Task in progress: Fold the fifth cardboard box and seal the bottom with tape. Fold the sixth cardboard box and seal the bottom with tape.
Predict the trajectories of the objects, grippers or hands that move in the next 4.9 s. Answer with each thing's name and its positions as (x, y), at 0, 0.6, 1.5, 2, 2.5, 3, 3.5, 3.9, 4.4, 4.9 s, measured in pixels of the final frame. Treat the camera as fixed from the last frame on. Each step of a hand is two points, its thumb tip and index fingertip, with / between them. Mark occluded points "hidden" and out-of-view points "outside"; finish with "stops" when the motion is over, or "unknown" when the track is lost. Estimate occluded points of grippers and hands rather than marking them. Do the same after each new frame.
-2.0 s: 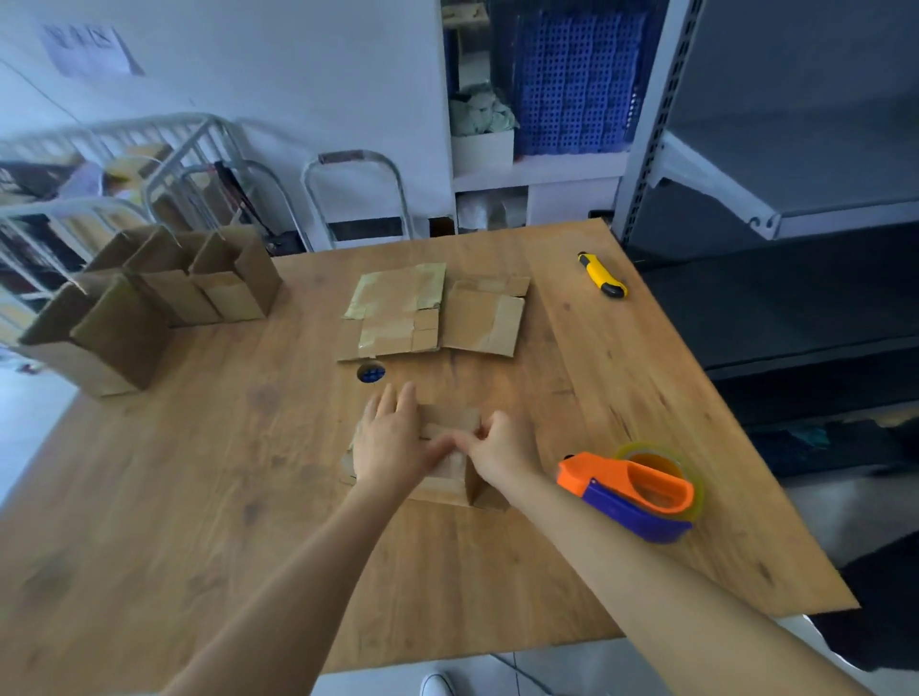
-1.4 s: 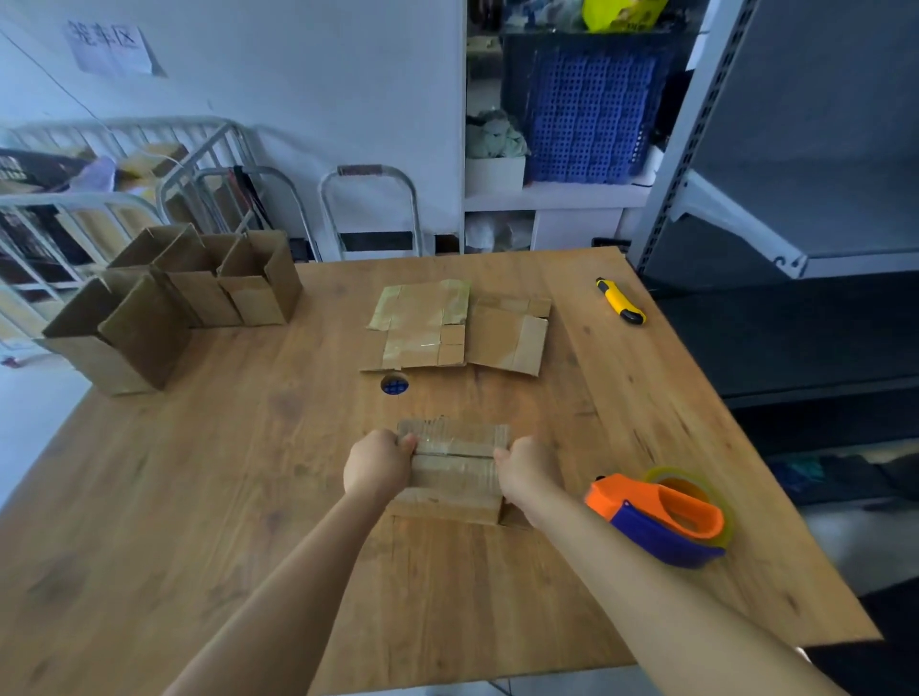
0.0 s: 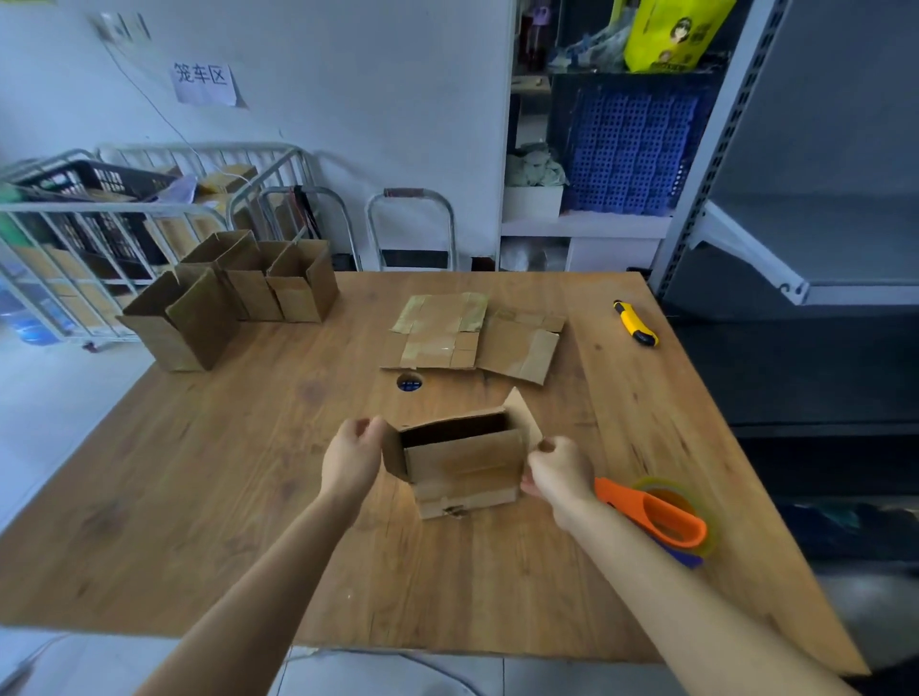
small brown cardboard box: (464, 462) (470, 484) (414, 419) (285, 338) (231, 319) (223, 319) stops
cardboard box with old yellowish tape: (437, 333) (437, 333) (437, 333) (437, 333) (437, 333) (437, 333) (437, 333) (428, 335) (415, 331) (413, 403)
left hand: (381, 416)/(368, 416) (460, 469)/(439, 487) (345, 416)/(356, 434) (191, 317)/(205, 334) (150, 314)/(156, 311) (246, 298)/(251, 305) (377, 344)/(380, 326) (403, 370)/(401, 348) (376, 373)/(364, 337) (360, 357)/(346, 355)
right hand: (539, 456)/(529, 451) (477, 463)/(497, 470) (454, 449)/(446, 452) (309, 337)/(302, 338) (247, 315)/(252, 312) (310, 315)/(304, 318) (469, 353)/(481, 349) (454, 362)/(456, 361) (455, 324)/(457, 330) (483, 386)/(478, 394)

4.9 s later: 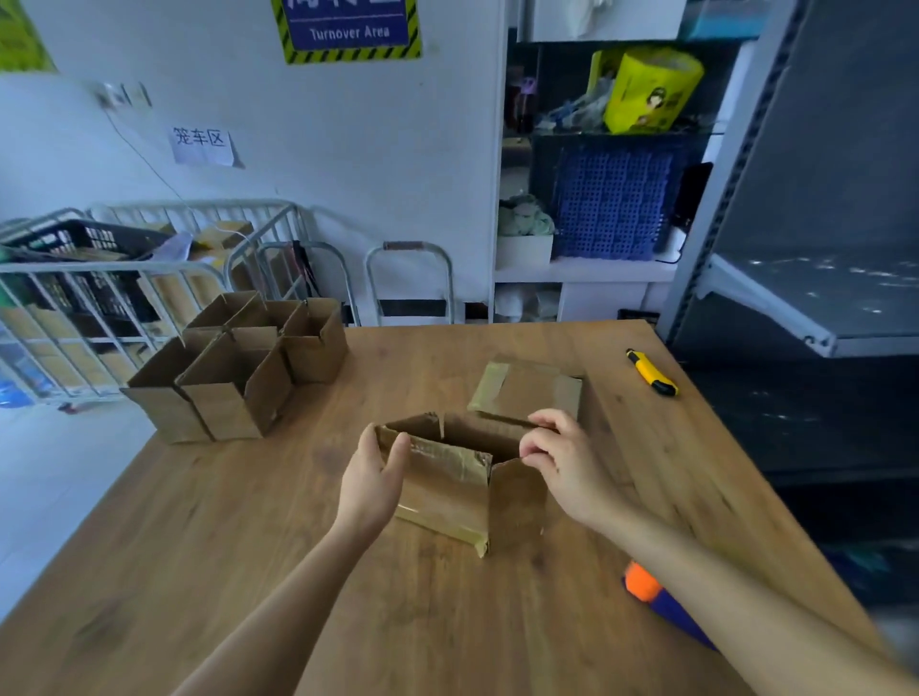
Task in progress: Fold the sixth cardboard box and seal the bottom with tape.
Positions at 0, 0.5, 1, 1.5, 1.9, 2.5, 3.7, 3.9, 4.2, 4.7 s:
cardboard box with old yellowish tape: (452, 474) (468, 498) (482, 527) (495, 527) (498, 533) (496, 542) (508, 548) stops
orange and blue tape dispenser: (663, 600) (663, 600) (663, 600) (663, 600) (663, 600) (663, 600) (663, 600) (704, 591) (703, 592) (661, 549)
left hand: (404, 431)/(382, 425) (408, 468)/(402, 487) (418, 485)/(427, 520) (439, 500)/(455, 520) (443, 505)/(449, 489) (464, 524)/(446, 488) (461, 530)/(488, 477) stops
right hand: (531, 454)/(528, 463) (505, 517)/(568, 447) (540, 541)/(541, 444) (539, 549)/(553, 453) (537, 530)/(557, 463) (542, 519)/(543, 499) (584, 543)/(575, 502) (682, 602)/(679, 562) (701, 630)/(692, 556) (670, 551)/(644, 501)

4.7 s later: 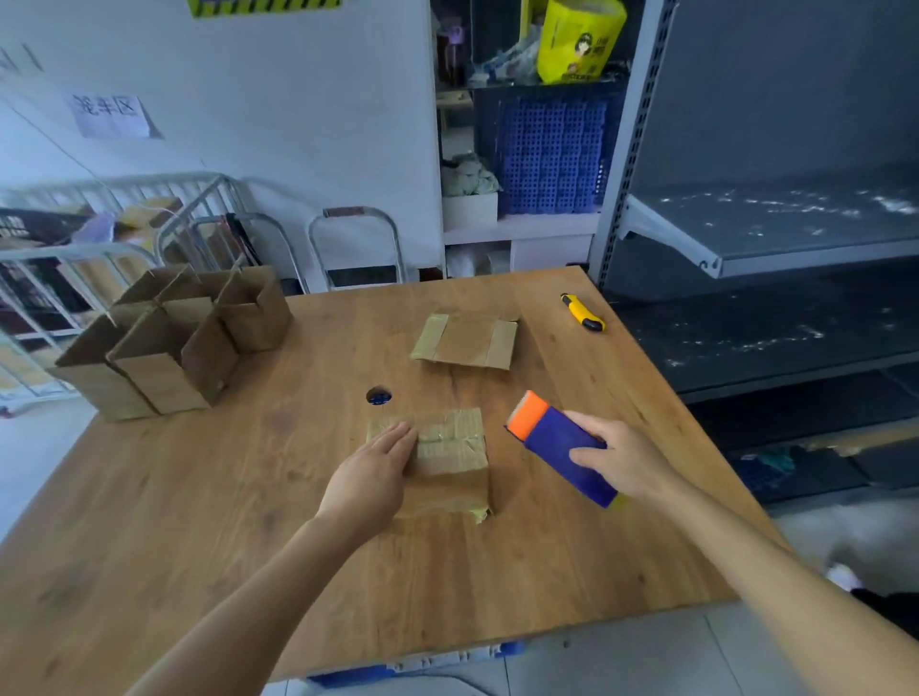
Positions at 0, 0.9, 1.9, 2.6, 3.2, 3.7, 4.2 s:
cardboard box with old yellowish tape: (434, 462) (417, 467) (402, 472) (402, 472) (402, 472) (402, 472) (405, 462)
orange and blue tape dispenser: (566, 449) (442, 386) (416, 407) (416, 410) (477, 412) (482, 420) (487, 422)
left hand: (391, 453)/(415, 407) (392, 452)/(414, 433) (378, 415)/(387, 426) (364, 438)/(366, 440) (314, 438)/(320, 436) (329, 432)/(331, 448) (366, 462)/(369, 478)
right hand: (575, 451)/(556, 414) (459, 374)/(436, 353) (441, 390)/(414, 373) (441, 392)/(407, 380) (480, 393)/(449, 389) (486, 401)/(459, 396) (492, 406)/(466, 398)

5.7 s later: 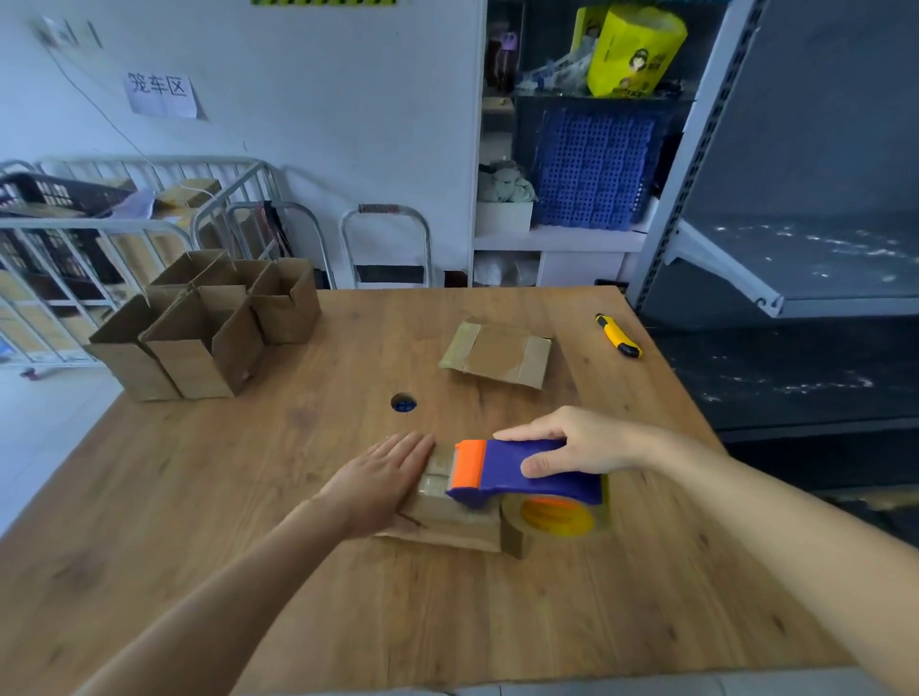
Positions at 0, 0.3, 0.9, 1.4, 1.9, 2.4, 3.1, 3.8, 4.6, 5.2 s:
cardboard box with old yellowish tape: (445, 502) (446, 515) (462, 513) (472, 513) (477, 507) (471, 504) (470, 505) (478, 504) (466, 506) (446, 508)
orange and blue tape dispenser: (528, 482) (600, 495) (635, 511) (592, 538) (621, 528) (604, 538) (581, 556) (614, 516) (623, 526) (623, 526)
left hand: (429, 521)/(434, 424) (427, 536)/(434, 442) (430, 540)/(434, 443) (471, 512)/(434, 445) (523, 503)/(495, 444) (513, 498)/(490, 456) (509, 501)/(491, 458) (505, 506)/(494, 470) (473, 466)/(461, 436) (400, 468)/(392, 505)
right hand: (516, 467)/(491, 433) (581, 482)/(551, 452) (617, 502)/(588, 470) (581, 532)/(559, 494) (608, 521)/(580, 483) (582, 524)/(562, 492) (547, 517)/(551, 524) (605, 539)/(612, 487) (489, 498)/(497, 518) (473, 490)/(494, 505)

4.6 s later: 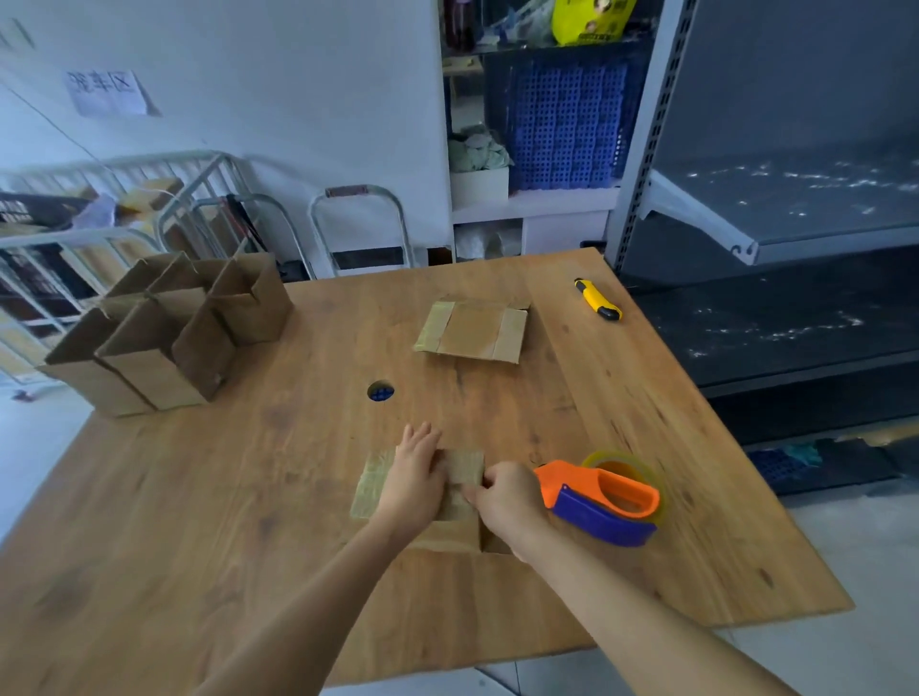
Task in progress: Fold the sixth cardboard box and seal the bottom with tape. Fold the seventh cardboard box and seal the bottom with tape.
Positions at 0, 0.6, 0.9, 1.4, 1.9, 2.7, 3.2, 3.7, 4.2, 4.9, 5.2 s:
cardboard box with old yellowish tape: (424, 499) (430, 501) (428, 499) (459, 484) (435, 492) (448, 490) (397, 442) (283, 362) (235, 334) stops
left hand: (443, 453)/(432, 423) (371, 461)/(365, 499) (378, 469)/(375, 492) (330, 480)/(361, 500) (408, 471)/(382, 449) (377, 491)/(385, 516) (330, 464)/(335, 475) (204, 364)/(215, 361) (162, 325)/(166, 317) (296, 305)/(306, 297) (350, 347)/(353, 355)
right hand: (464, 482)/(474, 502) (449, 475)/(472, 488) (448, 482)/(463, 497) (509, 519)/(498, 490) (452, 454)/(466, 467) (497, 494)/(488, 489) (453, 443)/(446, 440) (321, 378)/(334, 355) (268, 350)/(279, 337) (389, 337)/(388, 336) (511, 348)/(536, 352)

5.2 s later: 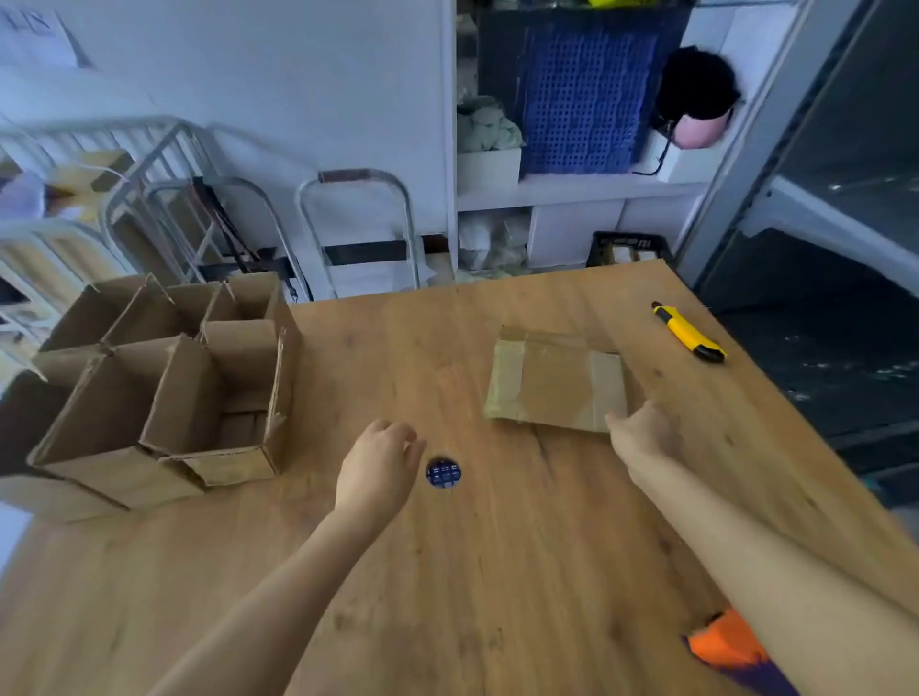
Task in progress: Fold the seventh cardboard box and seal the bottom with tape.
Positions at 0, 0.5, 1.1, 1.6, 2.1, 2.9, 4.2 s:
cardboard box with pale tape strips: (556, 382) (551, 375) outside outside outside outside outside
left hand: (415, 432)/(414, 436) (462, 499)/(451, 512) outside/(352, 631) outside outside outside outside
right hand: (614, 414)/(642, 416) (620, 421)/(622, 413) outside outside outside outside/(729, 648) (673, 620)/(661, 621)

